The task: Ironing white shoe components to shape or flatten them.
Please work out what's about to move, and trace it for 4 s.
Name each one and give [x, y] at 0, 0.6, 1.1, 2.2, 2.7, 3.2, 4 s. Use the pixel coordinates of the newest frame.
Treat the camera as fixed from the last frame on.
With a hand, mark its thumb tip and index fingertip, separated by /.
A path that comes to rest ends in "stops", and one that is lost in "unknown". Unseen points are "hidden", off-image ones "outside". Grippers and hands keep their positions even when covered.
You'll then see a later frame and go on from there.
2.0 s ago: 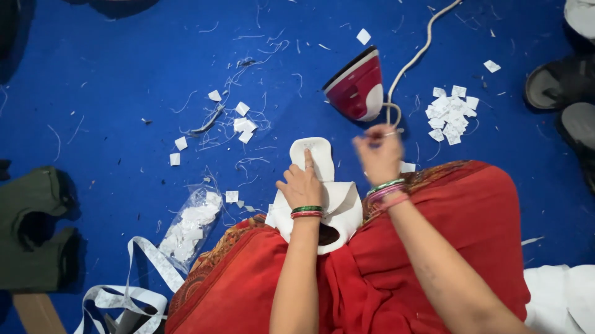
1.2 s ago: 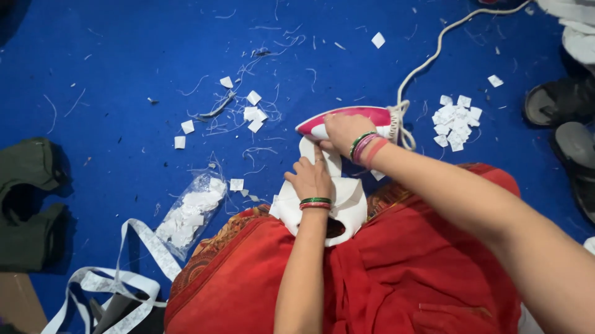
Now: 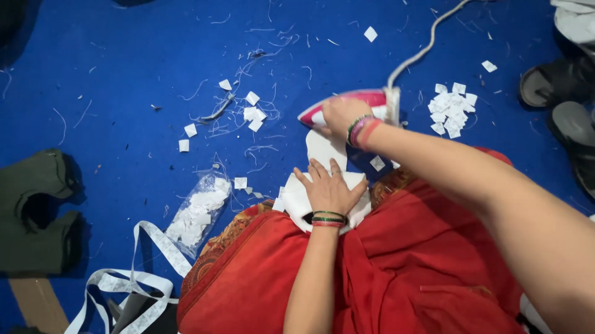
pink and white electric iron: [351, 109] [337, 108] [362, 84] [372, 86] stops
white shoe upper: hidden hidden outside outside outside outside [329, 159]
left hand: [367, 181]/[328, 158] [369, 185]/[330, 156] [368, 182]/[331, 156] [352, 193]/[337, 161] unknown
right hand: [321, 128]/[335, 111] [310, 121]/[324, 102] [358, 91]/[382, 83] [338, 158]/[334, 148] [590, 186]/outside outside [407, 156]/[380, 151]

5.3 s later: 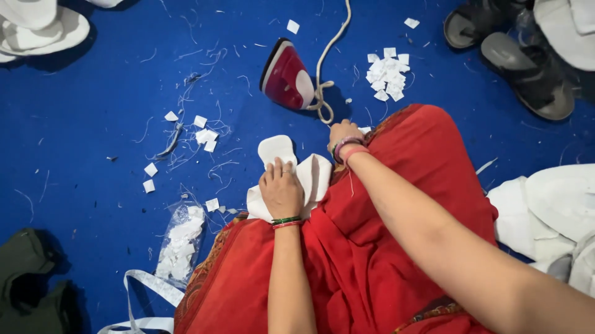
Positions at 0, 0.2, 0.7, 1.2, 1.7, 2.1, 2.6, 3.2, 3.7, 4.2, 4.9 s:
pink and white electric iron: [288, 79] [288, 79] [288, 79] [288, 79] [288, 79] [288, 79] [288, 79] [288, 79] [288, 79] [278, 123] [297, 135]
white shoe upper: [288, 182] [291, 180] [298, 189] [296, 185] [300, 179] [299, 183] [303, 195] [302, 200] [309, 192] [314, 184] [312, 189]
small white square label: hidden [313, 138] [278, 146] [277, 148] [280, 150] [279, 155] [279, 161] [278, 161] [278, 159] [276, 155] hidden
left hand: [291, 172]/[288, 161] [291, 171]/[287, 163] [286, 174]/[284, 168] [284, 171]/[270, 153] [291, 176]/[274, 160] [294, 179]/[280, 166] [293, 180]/[276, 163] [293, 180]/[276, 164] [294, 180]/[274, 163] [296, 174]/[275, 160] [297, 181]/[279, 169]
right hand: [332, 145]/[337, 133] [316, 135]/[311, 132] [280, 146]/[280, 140] [279, 141]/[276, 137] [282, 143]/[277, 142] [284, 146]/[281, 137] [283, 149]/[280, 140] [283, 149]/[280, 142] [309, 120]/[322, 102] [268, 141]/[278, 120] [281, 157]/[290, 139]

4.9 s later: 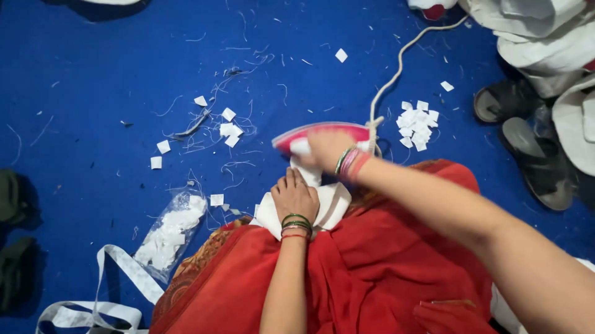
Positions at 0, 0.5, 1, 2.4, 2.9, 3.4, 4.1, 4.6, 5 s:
pink and white electric iron: [325, 141] [326, 141] [326, 144] [360, 96] [332, 115] stops
white shoe upper: [302, 199] [303, 200] [306, 203] outside hidden hidden hidden hidden hidden
white shoe upper: hidden hidden hidden hidden outside [589, 293] [424, 184] [335, 183] [322, 202]
left hand: [308, 186]/[292, 169] [346, 192]/[302, 175] [344, 199]/[306, 173] outside [340, 116]/[340, 120] unknown
right hand: [301, 158]/[314, 143] [303, 164]/[317, 150] [300, 164]/[315, 147] [366, 126]/[381, 109] [520, 250]/[534, 248] [512, 288]/[552, 268] [485, 265]/[451, 201] [354, 210]/[333, 193] [353, 213]/[329, 199]

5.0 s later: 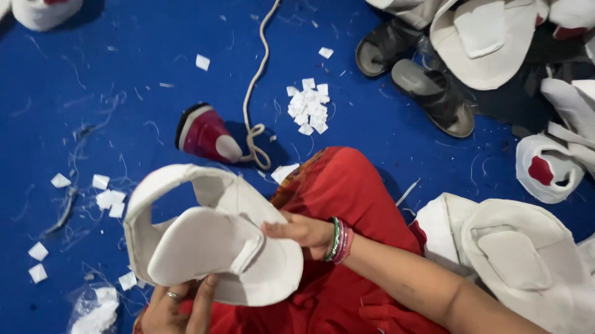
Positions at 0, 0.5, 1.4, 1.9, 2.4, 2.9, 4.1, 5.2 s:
white shoe upper: [214, 237] [203, 243] [207, 222] [221, 217] [220, 207] [221, 220] [215, 230] [216, 234]
small white square label: hidden hidden hidden hidden hidden [314, 116] [253, 158] [200, 185]
left hand: [210, 278]/[196, 260] [233, 274]/[209, 289] [198, 209]/[193, 216] [201, 205]/[197, 213] [225, 200]/[219, 187] [225, 221]/[226, 207] [225, 222]/[224, 211] [219, 208]/[196, 189]
right hand: [265, 225]/[242, 216] [276, 207]/[249, 210] [248, 294]/[221, 245] [252, 263]/[243, 237] [246, 203]/[249, 189] [316, 119]/[313, 114] [263, 149]/[260, 147] [242, 169]/[250, 156]

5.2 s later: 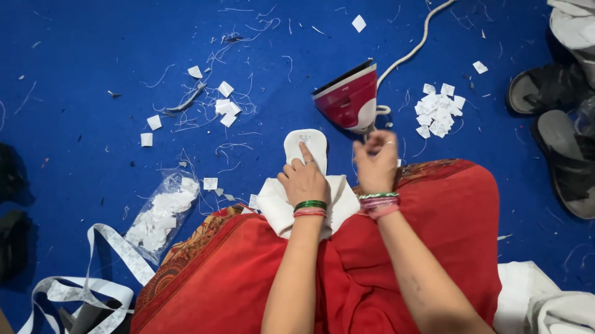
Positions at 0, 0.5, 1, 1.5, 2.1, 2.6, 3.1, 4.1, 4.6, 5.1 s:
pink and white electric iron: [349, 98] [331, 102] [335, 129] [328, 122] [337, 109] [325, 128] [321, 86] [399, 88] [364, 122] [364, 122]
white shoe upper: [306, 190] [312, 194] [307, 195] [309, 190] [316, 193] [316, 196] [321, 199] hidden hidden hidden
white shoe upper: [562, 314] [562, 314] [562, 314] [562, 314] [562, 314] [562, 314] [562, 314] [562, 314] outside outside
small white square label: [305, 140] [309, 142] hidden hidden hidden hidden [317, 148] hidden hidden hidden
left hand: [310, 169]/[299, 142] [314, 173]/[304, 145] [349, 183]/[319, 166] [352, 191]/[323, 167] [345, 193]/[319, 166] [347, 197]/[317, 168] [353, 183]/[309, 146] unknown
right hand: [350, 144]/[363, 137] [337, 111]/[351, 94] [307, 143]/[320, 121] [301, 141]/[313, 118] [308, 131]/[322, 111] [301, 138]/[316, 120] [315, 100]/[337, 83] [422, 138]/[439, 122] [588, 328]/outside outside

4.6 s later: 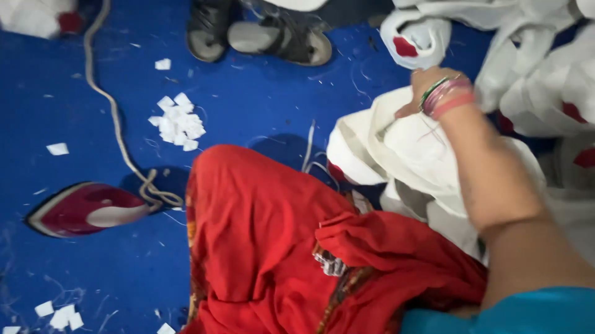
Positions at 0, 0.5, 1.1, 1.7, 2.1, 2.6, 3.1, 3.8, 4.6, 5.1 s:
pink and white electric iron: [88, 210] [88, 210] [88, 210] [88, 210] [88, 210] [88, 210] [88, 210] [88, 210] [127, 215] [166, 227]
white shoe upper: [437, 148] [370, 129] outside outside outside outside outside outside outside outside
small white square label: hidden hidden hidden outside outside outside outside [129, 333] [122, 333] hidden
right hand: [395, 117]/[413, 85] [373, 73]/[382, 59] [139, 294]/[121, 295] [169, 333]/outside [188, 331]/outside [188, 327]/[182, 325] [209, 310]/[175, 289] [208, 314]/[160, 288] [111, 274]/[107, 245] [151, 302]/[140, 277]

